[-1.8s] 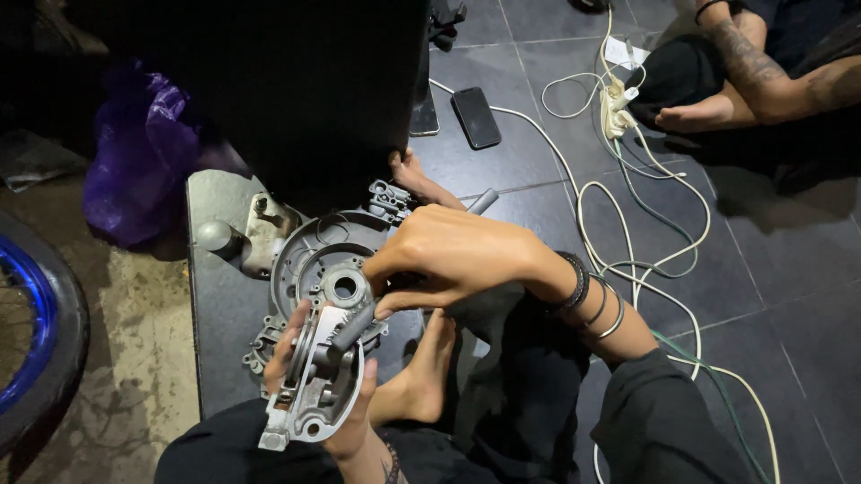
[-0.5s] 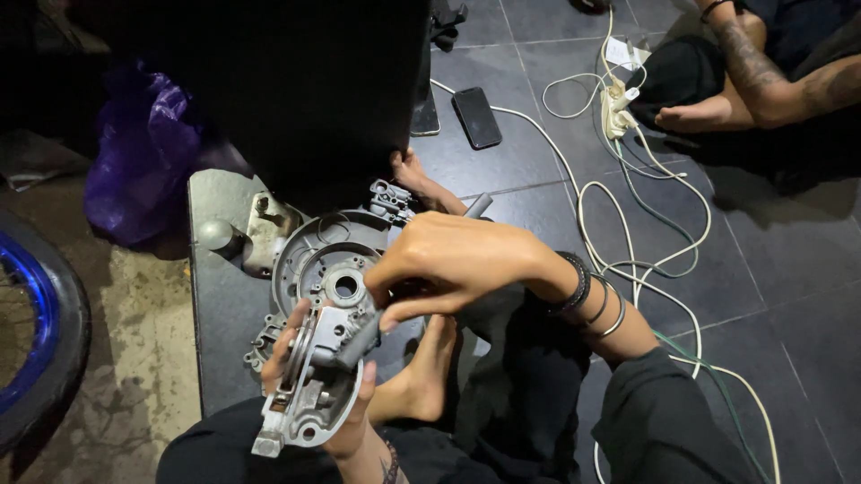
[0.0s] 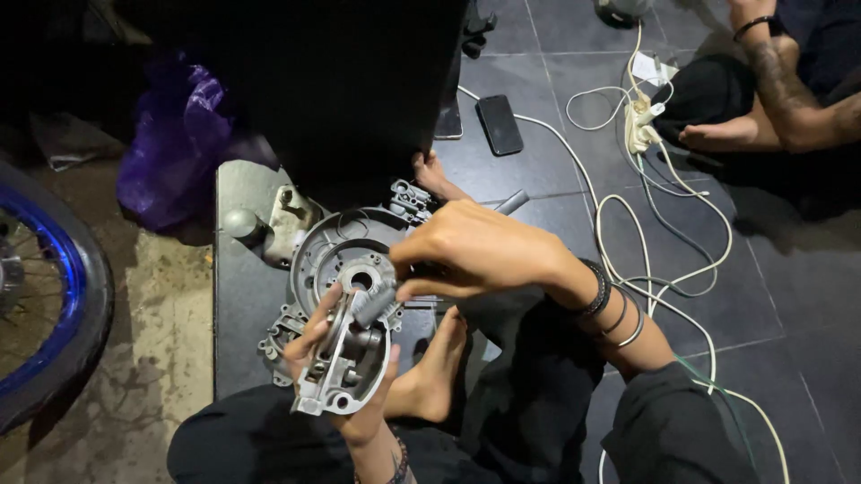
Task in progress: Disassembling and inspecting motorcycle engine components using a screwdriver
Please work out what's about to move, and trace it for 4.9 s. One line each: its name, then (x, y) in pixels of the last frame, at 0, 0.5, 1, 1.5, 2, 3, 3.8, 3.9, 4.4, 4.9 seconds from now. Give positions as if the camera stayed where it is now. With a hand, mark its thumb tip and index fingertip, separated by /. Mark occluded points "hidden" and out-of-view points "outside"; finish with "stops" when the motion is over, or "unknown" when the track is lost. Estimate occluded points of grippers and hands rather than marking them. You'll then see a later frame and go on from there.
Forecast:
small grey metal engine housing: (342, 358) (333, 347) (340, 365) (350, 347) (343, 328) (307, 356) (300, 354) (302, 355) stops
grey long-handled cleaning brush: (378, 300) (368, 309) (382, 330) (385, 327) (374, 275) (325, 306) (326, 295) (328, 295) (322, 303) (326, 319)
left hand: (399, 355)/(329, 324) (390, 343)/(312, 321) (395, 352)/(327, 321) (414, 344)/(336, 311) (329, 370)/(350, 302) (266, 383)/(278, 324) (281, 390)/(265, 352) (269, 386)/(275, 334) (343, 428)/(309, 406) (268, 387)/(292, 304)
right hand: (400, 297)/(420, 277) (421, 297)/(382, 275) (436, 315)/(411, 303) (439, 318)/(415, 305) (389, 344)/(386, 277) (376, 382)/(346, 316) (367, 372)/(343, 294) (372, 370)/(344, 291) (383, 379)/(336, 295) (382, 385)/(319, 311)

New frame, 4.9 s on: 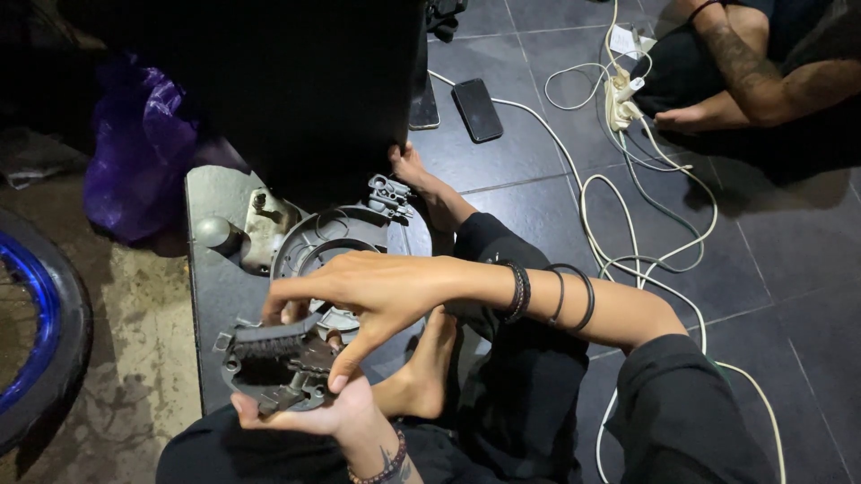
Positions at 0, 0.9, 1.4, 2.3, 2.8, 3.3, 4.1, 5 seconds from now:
small grey metal engine housing: (276, 371) (297, 369) (320, 328) (322, 301) (323, 301) (317, 298) (304, 317) (317, 320)
grey long-handled cleaning brush: (284, 332) (291, 339) (321, 305) (341, 288) (348, 294) (338, 266) (344, 307) (354, 321)
left hand: (238, 402)/(261, 314) (249, 386)/(258, 337) (276, 363)/(305, 298) (278, 339)/(310, 288) (284, 323)/(324, 280) (289, 329)/(309, 297) (337, 321)/(268, 315) (384, 330)/(291, 329)
right hand: (346, 395)/(276, 324) (351, 393)/(279, 331) (365, 362)/(297, 296) (350, 313)/(366, 263) (347, 342)/(345, 269) (340, 294)/(356, 240) (368, 306)/(361, 281) (368, 317)/(376, 300)

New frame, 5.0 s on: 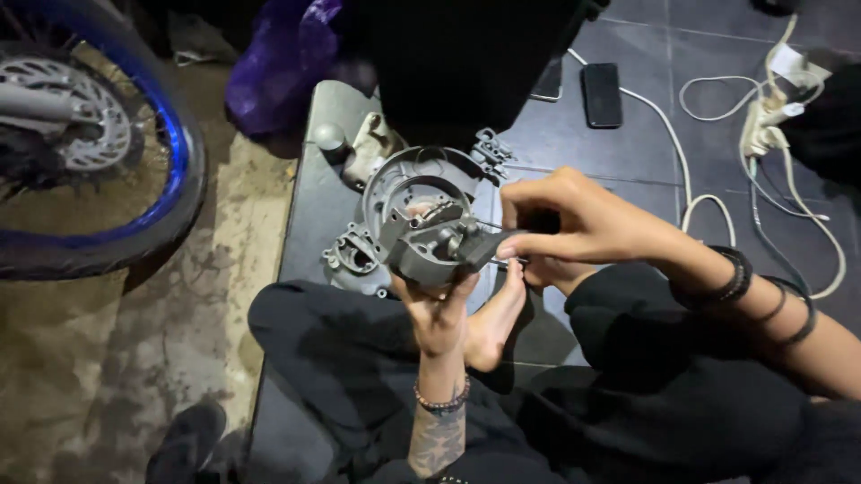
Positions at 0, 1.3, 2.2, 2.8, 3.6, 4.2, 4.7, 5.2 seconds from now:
small grey metal engine housing: (430, 250) (374, 261) (406, 257) (424, 299) (443, 301) (431, 302) (425, 300) (436, 301)
grey long-handled cleaning brush: (488, 246) (426, 255) (464, 248) (502, 220) (504, 255) (505, 262) (501, 252) (493, 258)
left hand: (486, 278)/(406, 250) (413, 271)/(345, 242) (460, 273)/(378, 249) (468, 326)/(409, 264) (490, 326)/(425, 273) (477, 331)/(415, 270) (468, 334)/(404, 262) (479, 332)/(419, 265)
right hand: (503, 246)/(514, 234) (441, 265)/(462, 265) (485, 250)/(507, 258) (500, 246)/(520, 207) (506, 286)/(511, 250) (513, 292)/(512, 258) (508, 278)/(515, 234) (505, 281)/(505, 239)

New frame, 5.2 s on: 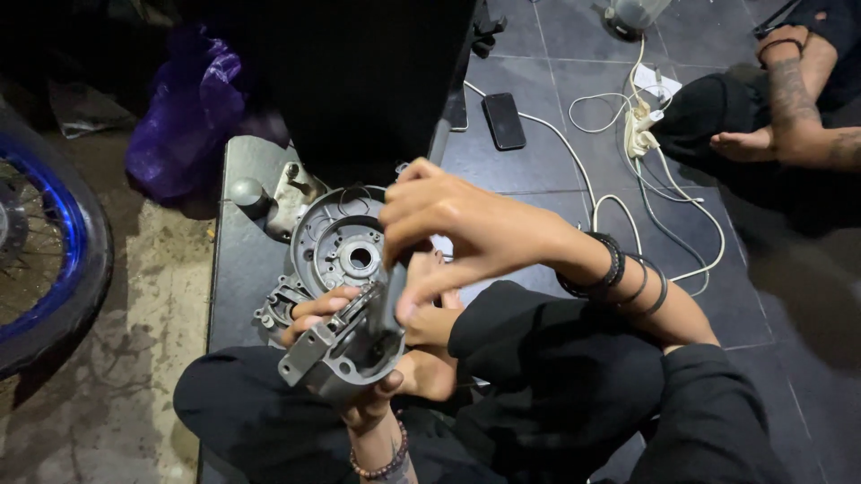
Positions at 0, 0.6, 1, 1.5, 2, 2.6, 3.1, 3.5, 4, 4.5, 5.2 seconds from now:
small grey metal engine housing: (344, 348) (326, 340) (342, 324) (341, 308) (342, 298) (339, 289) (342, 320) (335, 313) (346, 314) (343, 306) (349, 317)
grey long-handled cleaning brush: (391, 296) (361, 308) (363, 314) (365, 301) (390, 304) (346, 339) (345, 306) (335, 329) (331, 324) (381, 294) (379, 317)
left hand: (392, 372)/(324, 313) (377, 362)/(289, 305) (351, 389)/(317, 294) (335, 356)/(344, 289) (301, 328)/(326, 270) (311, 320)/(348, 295) (294, 336)/(323, 296) (290, 345)/(326, 284) (311, 351)/(339, 289) (369, 350)/(329, 265) (353, 369)/(341, 285)
right hand: (405, 318)/(402, 273) (383, 301)/(395, 277) (386, 306)/(400, 281) (424, 307)/(407, 299) (429, 359)/(362, 292) (395, 312)/(375, 293) (388, 336)/(356, 279) (402, 330)/(331, 275) (406, 320)/(331, 276) (437, 276)/(428, 264) (447, 289)/(382, 285)

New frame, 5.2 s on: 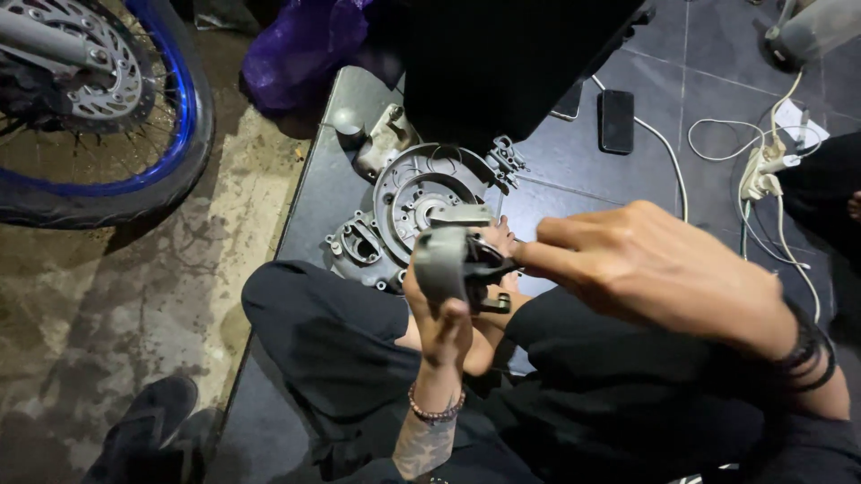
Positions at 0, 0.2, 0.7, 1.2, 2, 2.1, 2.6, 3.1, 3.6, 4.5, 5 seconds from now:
small grey metal engine housing: (455, 263) (456, 261) (446, 257) (437, 252) (444, 240) (440, 238) (460, 246) (473, 247) (464, 244) (461, 243) (451, 247)
grey long-handled cleaning brush: (495, 270) (494, 264) (490, 269) (501, 267) (501, 199) (496, 223) (506, 226) (505, 233) (504, 229) (498, 243) (495, 252)
left hand: (455, 310)/(448, 234) (453, 307)/(443, 253) (431, 307)/(434, 252) (420, 285)/(424, 244) (444, 266)/(443, 237) (434, 272)/(425, 239) (454, 274)/(462, 241) (463, 268)/(472, 248) (453, 258)/(459, 229) (455, 271)/(455, 239) (444, 282)/(439, 236)
right hand: (570, 265)/(510, 240) (565, 267)/(497, 229) (583, 281)/(527, 240) (596, 268)/(559, 249) (573, 213)/(545, 185) (572, 236)/(544, 207) (567, 229)/(558, 218) (566, 233)/(528, 217) (563, 242)/(539, 220) (561, 254)/(540, 233) (556, 258)/(547, 245)

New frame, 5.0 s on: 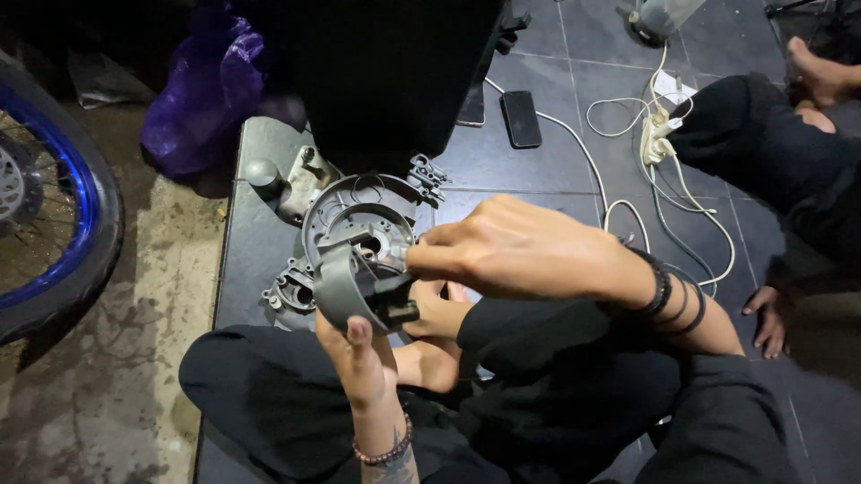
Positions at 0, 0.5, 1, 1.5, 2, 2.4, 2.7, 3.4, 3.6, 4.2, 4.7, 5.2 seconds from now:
small grey metal engine housing: (359, 282) (348, 292) (353, 285) (351, 281) (342, 274) (339, 266) (332, 267) (344, 271) (352, 273) (361, 281) (350, 283) (368, 290)
grey long-handled cleaning brush: (391, 282) (386, 288) (398, 282) (404, 279) (392, 276) (372, 252) (376, 271) (398, 269) (392, 276) (403, 282) (402, 288) (396, 274)
left hand: (354, 321)/(349, 272) (352, 341)/(336, 280) (386, 329)/(335, 263) (389, 316)/(310, 267) (344, 312)/(314, 264) (351, 307)/(302, 266) (329, 296)/(306, 269) (341, 303)/(322, 254) (345, 312)/(337, 260) (356, 322)/(331, 262) (350, 322)/(328, 260) (375, 328)/(345, 254)
right hand: (453, 274)/(439, 264) (439, 302)/(423, 280) (453, 286)/(415, 265) (459, 282)/(421, 269) (444, 268)/(423, 261) (421, 264)/(413, 249) (420, 247)/(416, 255) (441, 265)/(450, 254) (432, 267)/(434, 259) (461, 277)/(440, 267) (475, 276)/(461, 268) (454, 280)/(409, 271)

